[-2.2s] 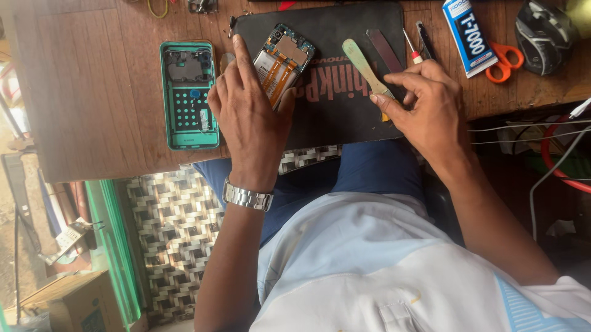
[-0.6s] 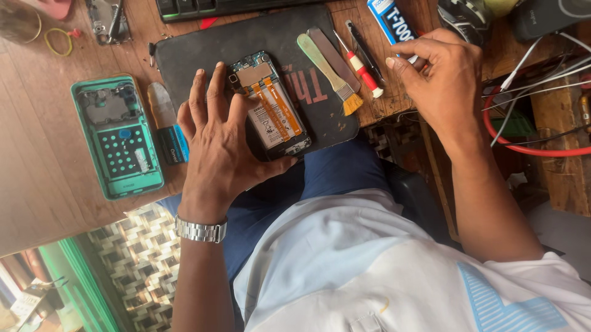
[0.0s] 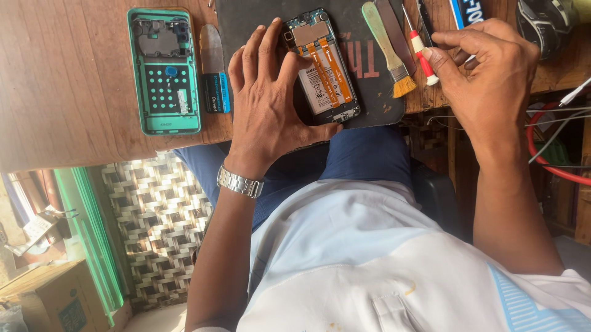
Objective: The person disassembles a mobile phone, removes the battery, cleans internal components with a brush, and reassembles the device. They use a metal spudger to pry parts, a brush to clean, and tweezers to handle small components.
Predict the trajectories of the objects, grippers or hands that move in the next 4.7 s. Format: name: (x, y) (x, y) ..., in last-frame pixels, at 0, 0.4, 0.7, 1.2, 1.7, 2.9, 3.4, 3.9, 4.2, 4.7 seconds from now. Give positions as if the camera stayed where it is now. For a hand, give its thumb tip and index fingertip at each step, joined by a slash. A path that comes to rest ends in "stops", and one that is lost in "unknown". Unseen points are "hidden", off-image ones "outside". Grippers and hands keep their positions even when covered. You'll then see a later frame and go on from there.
opened smartphone with exposed battery: (321, 68) (316, 57) (319, 58) (320, 57) (320, 55) (321, 51) stops
flat metal spudger: (397, 37) (397, 37) (397, 37) (397, 37) (397, 37) (395, 97) (391, 93) (391, 86) (392, 89) (403, 89)
left hand: (338, 128)/(308, 61) (340, 110)/(301, 51) (340, 113)/(301, 55) (341, 113)/(299, 56) (339, 113)/(299, 56) (343, 109)/(304, 49) (344, 106)/(306, 45) stops
right hand: (432, 55)/(438, 39) (471, 54)/(481, 43) (423, 83)/(428, 67) (466, 46)/(472, 35) (404, 51)/(413, 41) (385, 100)/(385, 77) (387, 98)/(385, 77) (387, 91)/(385, 69) (388, 94)/(384, 72) (386, 97)/(387, 76)

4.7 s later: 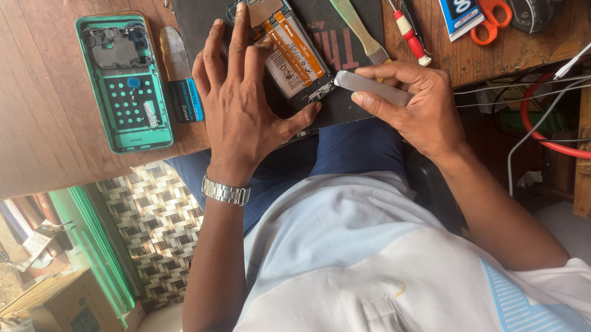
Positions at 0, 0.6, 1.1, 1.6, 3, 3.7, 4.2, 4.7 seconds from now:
opened smartphone with exposed battery: (285, 50) (279, 54) (278, 50) (276, 47) (275, 46) (274, 48) (275, 53) (273, 60)
flat metal spudger: (373, 89) (349, 79) (340, 68) (337, 63) (346, 76) (351, 75) (322, 76) (358, 70)
left hand: (316, 105)/(269, 44) (311, 108)/(261, 49) (315, 110)/(264, 47) (312, 105)/(262, 46) (305, 102)/(256, 37) (311, 104)/(260, 39) (306, 105)/(258, 43) (307, 108)/(255, 46)
right hand: (357, 98)/(357, 73) (348, 89)/(345, 70) (350, 70)/(349, 64) (349, 62)/(346, 61) (346, 78)/(339, 51) (350, 79)/(339, 62) (338, 92)/(322, 69) (353, 71)/(347, 45)

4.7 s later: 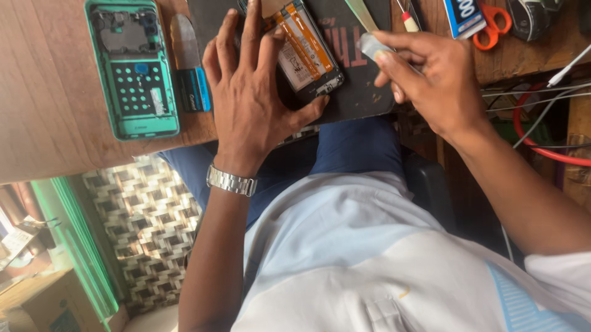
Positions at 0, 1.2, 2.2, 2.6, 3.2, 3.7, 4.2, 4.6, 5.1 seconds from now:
opened smartphone with exposed battery: (297, 43) (297, 42) (294, 42) (294, 47) (300, 55) (301, 52) (302, 57) (302, 57) (298, 54)
flat metal spudger: (384, 54) (349, 55) (344, 57) (362, 37) (366, 49) stops
small black plastic speaker cover: (327, 86) (327, 86) (327, 86) (327, 86) (327, 86) (325, 89) (324, 86) (335, 83) (358, 78)
left hand: (326, 95)/(279, 30) (325, 99)/(279, 32) (328, 101)/(275, 31) (325, 104)/(275, 38) (313, 125)/(296, 84) (307, 120)/(299, 108) (310, 117)/(304, 106) (314, 97)/(310, 86) (350, 107)/(341, 60)
right hand: (376, 57)/(370, 32) (361, 49)/(353, 51) (347, 51)/(345, 55) (367, 32)/(362, 28) (383, 50)/(385, 40) (352, 101)/(353, 83) (351, 101)/(356, 81) (366, 93)/(373, 90) (387, 88)/(392, 85)

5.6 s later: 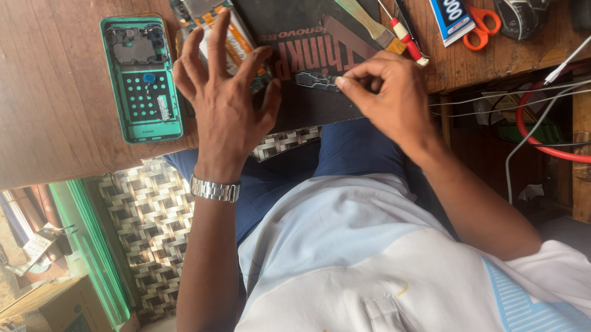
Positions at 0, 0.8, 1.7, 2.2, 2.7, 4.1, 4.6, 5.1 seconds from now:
opened smartphone with exposed battery: (226, 37) (212, 44) stops
green-handled brush: (369, 22) (377, 8) (337, 72) (349, 38) (320, 59) (329, 60) (358, 37) (358, 36)
small black plastic speaker cover: (319, 81) (311, 77) (306, 80) (308, 80) (304, 78) (307, 78) (308, 77) (313, 80)
left hand: (268, 89)/(264, 59) (301, 104)/(298, 75) (295, 105)/(287, 80) (297, 109)/(292, 83) (297, 106)/(292, 81) (297, 103)/(294, 84) (300, 104)/(295, 81) (305, 95)/(296, 79)
right hand: (340, 83)/(346, 79) outside (333, 79)/(316, 70) (338, 51)/(344, 51) (311, 63)/(314, 65) (314, 65)/(321, 63) (348, 41)/(341, 45) (337, 44)/(333, 49)

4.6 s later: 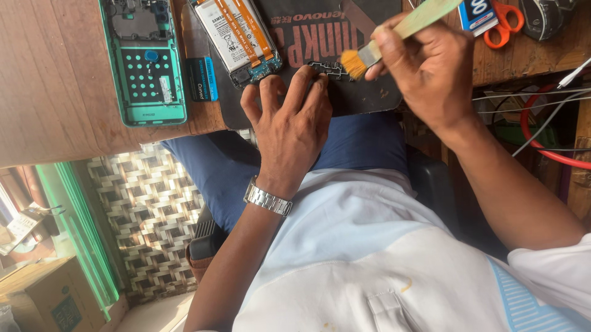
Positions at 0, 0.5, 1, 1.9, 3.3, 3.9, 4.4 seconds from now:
green-handled brush: (399, 33) (398, 32) (390, 51) (349, 52) (384, 35) (392, 32) (387, 41)
left hand: (323, 100)/(321, 76) (330, 92)/(323, 74) (329, 95)/(321, 79) (332, 93)/(321, 81) (330, 92)/(319, 83) (331, 94)/(316, 92) (331, 96)/(317, 89)
right hand: (389, 37)/(377, 40) (375, 39)/(368, 44) (366, 59)/(361, 66) (335, 61)/(340, 59) (368, 46)/(371, 48) (372, 38)/(370, 42) (359, 53)/(356, 37)

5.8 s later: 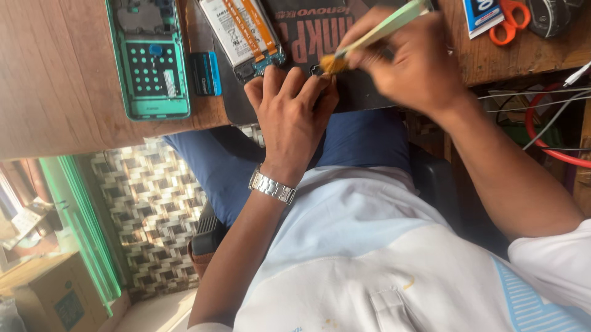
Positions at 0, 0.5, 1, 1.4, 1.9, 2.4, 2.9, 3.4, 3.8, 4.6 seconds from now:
green-handled brush: (373, 36) (366, 28) (362, 35) (346, 47) (444, 21) outside outside stops
small black plastic speaker cover: (329, 70) (334, 69) (336, 67) (333, 70) (343, 70) (360, 64) (365, 62) (280, 47) (112, 26) (125, 3)
left hand: (333, 90)/(323, 82) (334, 89)/(327, 80) (334, 99)/(329, 72) (332, 97)/(329, 77) (337, 90)/(333, 73) (350, 79)/(343, 46) (353, 76)/(348, 58) (278, 77)/(271, 61) (115, 49)/(106, 40) (193, 50)/(179, 24)
right hand: (353, 46)/(351, 43) (346, 38)/(343, 38) (335, 47)/(337, 40) (331, 56)/(330, 52) (443, 14)/(450, 15) (516, 13)/outside (494, 13)/outside (414, 42)/(426, 15) (399, 45)/(409, 19) (336, 74)/(339, 48)

